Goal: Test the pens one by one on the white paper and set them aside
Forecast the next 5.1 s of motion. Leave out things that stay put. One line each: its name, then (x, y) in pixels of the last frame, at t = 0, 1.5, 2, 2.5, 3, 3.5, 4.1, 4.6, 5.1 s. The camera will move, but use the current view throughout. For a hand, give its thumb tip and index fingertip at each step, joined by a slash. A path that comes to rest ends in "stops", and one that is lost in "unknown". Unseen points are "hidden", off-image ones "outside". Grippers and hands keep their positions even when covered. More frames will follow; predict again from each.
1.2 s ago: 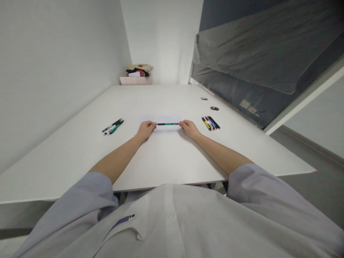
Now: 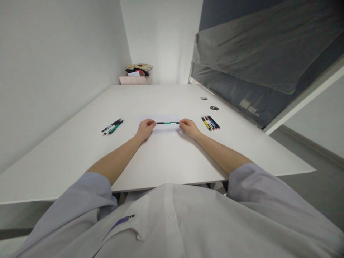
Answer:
green pen with black grip: (168, 123) (172, 127) (172, 127) (172, 127) (171, 127) (171, 126) (178, 125) (178, 122) (176, 126)
left hand: (156, 124)/(155, 124) (160, 130)/(163, 126) (161, 127)/(163, 126) (161, 127)/(162, 125) (161, 128)/(163, 125) (161, 128)/(161, 127) (158, 128)/(158, 129) stops
right hand: (178, 123)/(179, 125) (175, 129)/(171, 128) (175, 129)/(171, 128) (175, 129)/(171, 128) (175, 129)/(171, 129) (175, 129)/(171, 128) (182, 127)/(178, 126) (182, 125)/(179, 123) (179, 128)/(176, 127)

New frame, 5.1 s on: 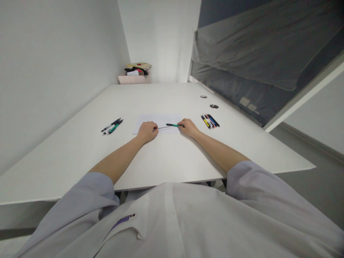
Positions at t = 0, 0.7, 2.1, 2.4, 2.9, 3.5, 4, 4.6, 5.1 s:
thin pen ink refill: (163, 128) (167, 129) (171, 128) stops
left hand: (157, 129)/(157, 130) (160, 129)/(160, 131) (160, 129)/(159, 129) (161, 129)/(161, 129) (156, 128)/(155, 124) (157, 130)/(154, 126) (156, 130)/(154, 126) (167, 130)/(170, 128) (166, 130)/(167, 132)
right hand: (179, 127)/(176, 125) (174, 129)/(172, 130) (172, 130)/(171, 131) (171, 131)/(170, 131) (177, 129)/(178, 122) (176, 131)/(178, 125) (175, 131)/(177, 125) (175, 125)/(173, 123) (173, 127)/(171, 128)

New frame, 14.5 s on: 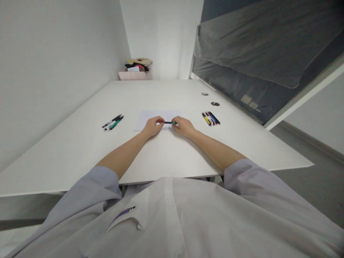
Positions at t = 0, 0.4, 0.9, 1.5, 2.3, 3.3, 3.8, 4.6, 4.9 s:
green pen with black grip: (173, 123) (172, 123) (172, 123) (173, 123) (173, 123) (172, 119) (173, 118) (185, 116) (185, 117)
right hand: (173, 125)/(170, 123) (173, 125)/(170, 123) (174, 125)/(171, 123) (174, 125)/(171, 123) (174, 125)/(171, 124) (179, 115)/(179, 116) (185, 112)/(184, 112) (176, 118)/(176, 119) (176, 122)/(177, 123)

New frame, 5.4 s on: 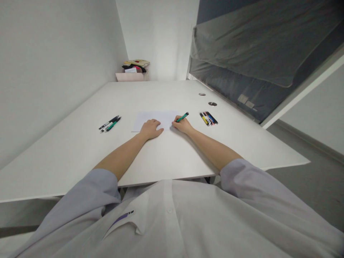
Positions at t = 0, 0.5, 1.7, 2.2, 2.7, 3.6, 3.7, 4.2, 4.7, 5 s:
green pen with black grip: (182, 118) (182, 118) (167, 122) (167, 127) (181, 124) (202, 119) stops
left hand: (162, 129)/(160, 125) (163, 128)/(164, 123) (158, 122)/(159, 121) (158, 122)/(159, 115) (156, 122)/(154, 113) (155, 122)/(155, 115) (155, 122)/(155, 115) (155, 122)/(155, 115) (155, 122)/(155, 115) (157, 124)/(155, 121)

